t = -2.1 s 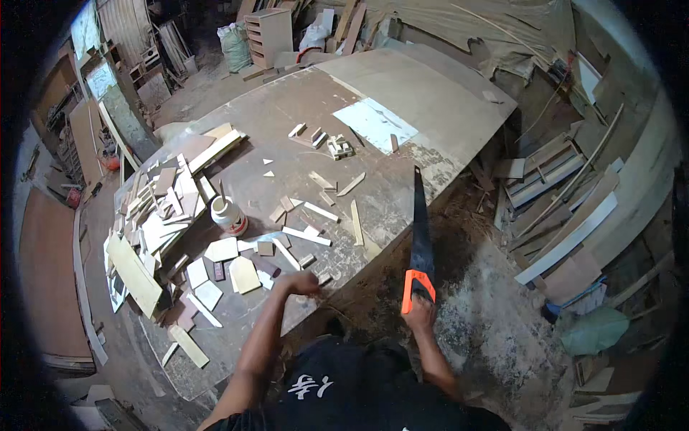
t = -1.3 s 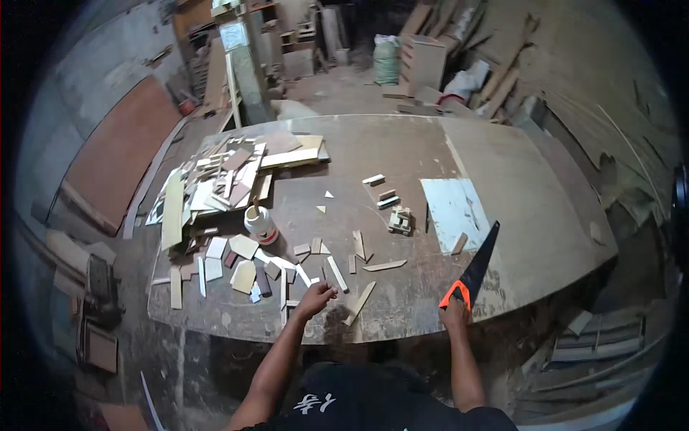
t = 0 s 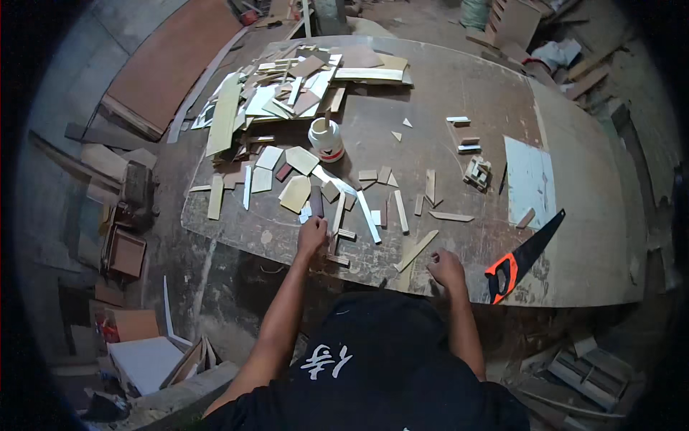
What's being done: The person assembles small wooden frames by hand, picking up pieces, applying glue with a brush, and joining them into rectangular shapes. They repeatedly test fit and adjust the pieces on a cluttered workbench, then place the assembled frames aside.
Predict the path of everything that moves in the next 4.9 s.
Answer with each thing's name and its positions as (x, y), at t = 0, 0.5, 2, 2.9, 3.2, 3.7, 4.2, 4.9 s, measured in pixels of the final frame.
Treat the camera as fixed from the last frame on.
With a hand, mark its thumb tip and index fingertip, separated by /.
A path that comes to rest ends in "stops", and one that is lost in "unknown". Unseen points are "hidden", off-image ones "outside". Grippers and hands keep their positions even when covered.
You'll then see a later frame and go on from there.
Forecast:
thin wooden strip with angled ends: (338, 213) (342, 211) (397, 225) (396, 248) (397, 249) (397, 245) (400, 241) (401, 262)
pale wooden strip with angled end: (417, 250) (421, 245) (464, 244) (499, 227) stops
thin wooden strip with angled ends: (451, 217) (451, 217) (451, 217) (439, 226) (429, 247) (423, 249) stops
left hand: (328, 220)/(320, 225) (333, 226)/(334, 226) (389, 228)/(388, 241) (388, 255)/(387, 258) (393, 253)/(394, 247) (394, 247)/(399, 245) (398, 243)/(402, 247) (410, 237)/(409, 237)
right hand: (430, 264)/(436, 257) (397, 266)/(404, 263) (462, 259)/(464, 263) (450, 239)/(449, 232) (441, 258)/(438, 248) (429, 263)/(429, 251) (426, 265)/(427, 253) (433, 266)/(429, 255)

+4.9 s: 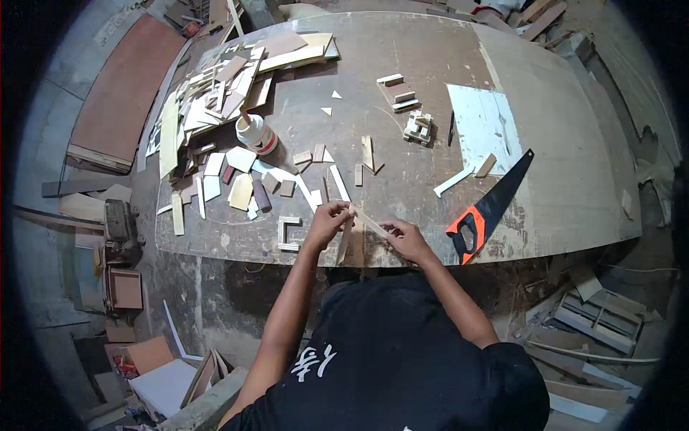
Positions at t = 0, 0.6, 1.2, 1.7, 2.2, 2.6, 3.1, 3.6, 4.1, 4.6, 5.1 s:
thin wooden strip with angled ends: (346, 238) (349, 239) (367, 257) (380, 237) (392, 218) (402, 202) stops
thin wooden strip with angled ends: (370, 224) (376, 227) (391, 236) (375, 224) (426, 213) (415, 200) stops
small U-shaped wooden frame: (282, 234) (282, 234) (282, 234) (282, 234) (283, 234) (286, 234) (280, 234) (277, 235) (277, 237) (268, 223) (271, 222)
left hand: (352, 211)/(353, 210) (358, 211)/(357, 205) (374, 224)/(372, 220) (366, 227)/(364, 220) (293, 249)/(276, 217) (292, 255)/(286, 213) (294, 244)/(280, 217) (283, 243)/(278, 228) (279, 240)/(277, 232) (271, 227)/(272, 218) (276, 229)/(278, 218)
right hand: (385, 236)/(379, 224) (392, 237)/(383, 227) (388, 252)/(392, 233) (380, 239)/(382, 222) (395, 207)/(404, 181) (333, 242)/(334, 220) (305, 253)/(323, 232) (301, 243)/(307, 231) (299, 226)/(303, 218) (299, 232)/(301, 227) (289, 225)/(289, 209)

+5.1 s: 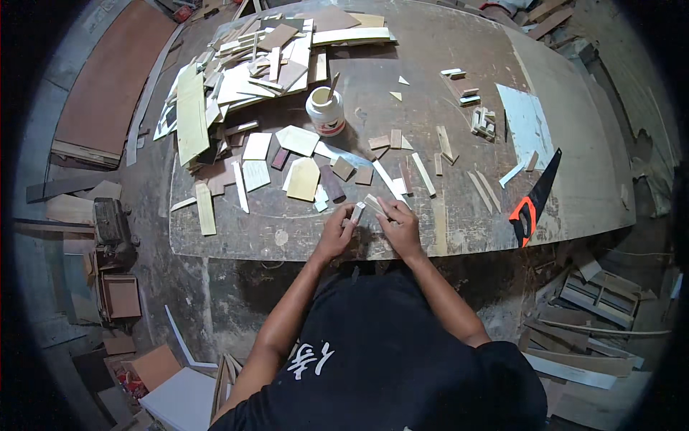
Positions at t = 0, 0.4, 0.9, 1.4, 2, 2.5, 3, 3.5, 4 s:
short layered wooden block: (374, 205) (373, 207) (371, 212) (371, 214) stops
left hand: (354, 221)/(356, 208) (354, 223)/(358, 210) (355, 227)/(358, 213) (354, 230)/(356, 217) (358, 230)/(361, 221) (360, 228)/(360, 224) (360, 227)/(361, 224) (359, 226)/(359, 221) (352, 227)/(354, 208)
right hand: (379, 217)/(380, 199) (379, 219)/(377, 202) (379, 225)/(375, 206) (378, 226)/(374, 208) (379, 228)/(374, 212) (379, 229)/(376, 213) (380, 230)/(375, 214) (380, 229)/(372, 212) (372, 227)/(364, 211)

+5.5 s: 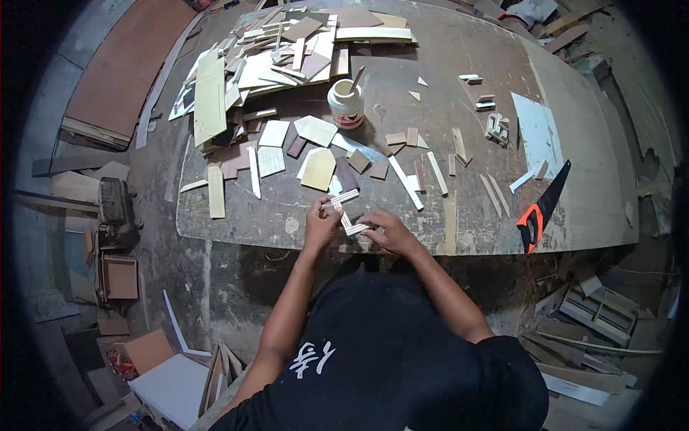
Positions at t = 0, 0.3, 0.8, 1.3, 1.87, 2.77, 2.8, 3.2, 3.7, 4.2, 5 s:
small U-shaped wooden frame: (344, 217) (345, 217) (348, 213) (356, 199) (388, 186) (510, 158) (510, 159) (500, 167) (511, 166) stops
short layered wooden block: (344, 198) (345, 197) (346, 194) (355, 179) (389, 168) (513, 148) (513, 148) (504, 156) (516, 158) stops
left hand: (340, 211)/(333, 199) (341, 211)/(334, 199) (343, 208)/(336, 197) (350, 196)/(343, 180) (373, 186)/(367, 171) (491, 153)/(487, 144) (490, 152)/(486, 143) (480, 154)/(475, 146) (479, 162)/(472, 158) (501, 206)/(504, 189) (444, 193)/(434, 174)
right hand: (365, 233)/(360, 222) (366, 233)/(362, 222) (370, 229)/(366, 218) (371, 224)/(373, 197) (425, 229)/(438, 203) (520, 261)/(530, 251) (521, 261)/(531, 251) (523, 256)/(532, 246) (526, 238)/(527, 231) (510, 219)/(506, 196) (489, 139)/(490, 129)

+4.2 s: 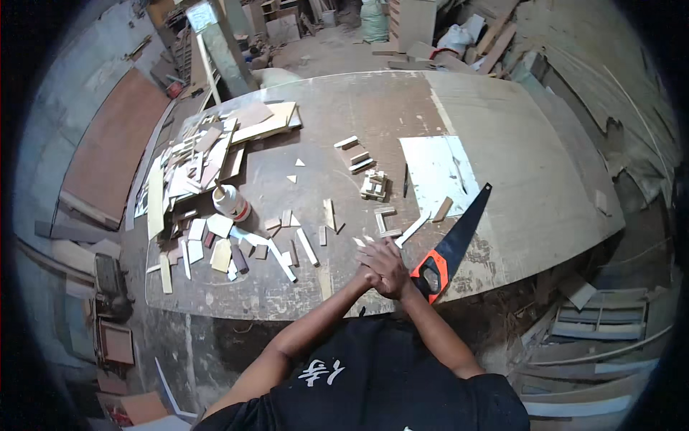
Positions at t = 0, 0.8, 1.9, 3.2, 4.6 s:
plywood channel with raised sides: (353, 152) (353, 152) (351, 153) (372, 246) (361, 248)
left hand: (395, 261)/(395, 243) (328, 262)/(315, 246) (331, 265)/(315, 245) (362, 271)/(365, 215) (322, 245)/(369, 240)
right hand: (363, 278)/(361, 255) (367, 199)/(367, 187) (345, 150)/(364, 135) (377, 296)/(409, 225) (373, 297)/(393, 257)

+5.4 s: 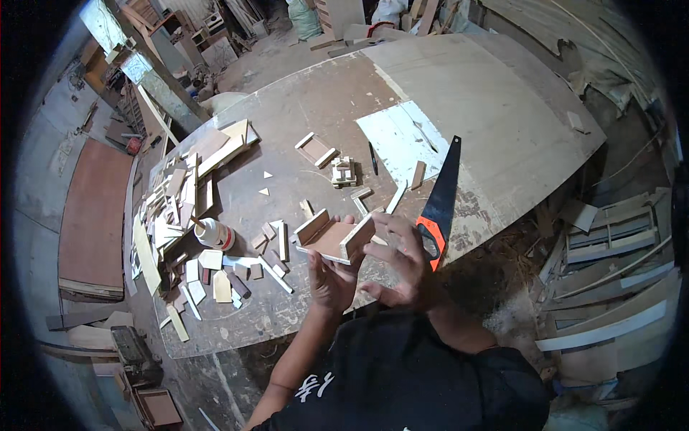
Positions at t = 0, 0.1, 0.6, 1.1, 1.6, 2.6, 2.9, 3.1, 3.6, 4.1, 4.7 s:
plywood channel with raised sides: (335, 237) (336, 237) (345, 242) (359, 240) (359, 237) (364, 257) (362, 256) (361, 256) (371, 253) (401, 260) (385, 267)
left hand: (308, 253)/(331, 220) (307, 254)/(331, 219) (346, 273)/(321, 213) (363, 272)/(334, 212) (360, 262)/(336, 213) (349, 228)/(352, 221) (356, 225)/(358, 222) (356, 224)/(357, 223) (363, 214)/(366, 213) (367, 222)/(368, 226) (370, 225)/(372, 228)
right hand: (363, 286)/(369, 247) (369, 276)/(375, 239) (407, 231)/(418, 225) (414, 232)/(414, 228) (404, 238)/(403, 232) (368, 273)/(366, 210) (367, 274)/(360, 216) (370, 273)/(363, 215) (375, 286)/(371, 207) (424, 296)/(373, 220) (383, 307)/(378, 220)

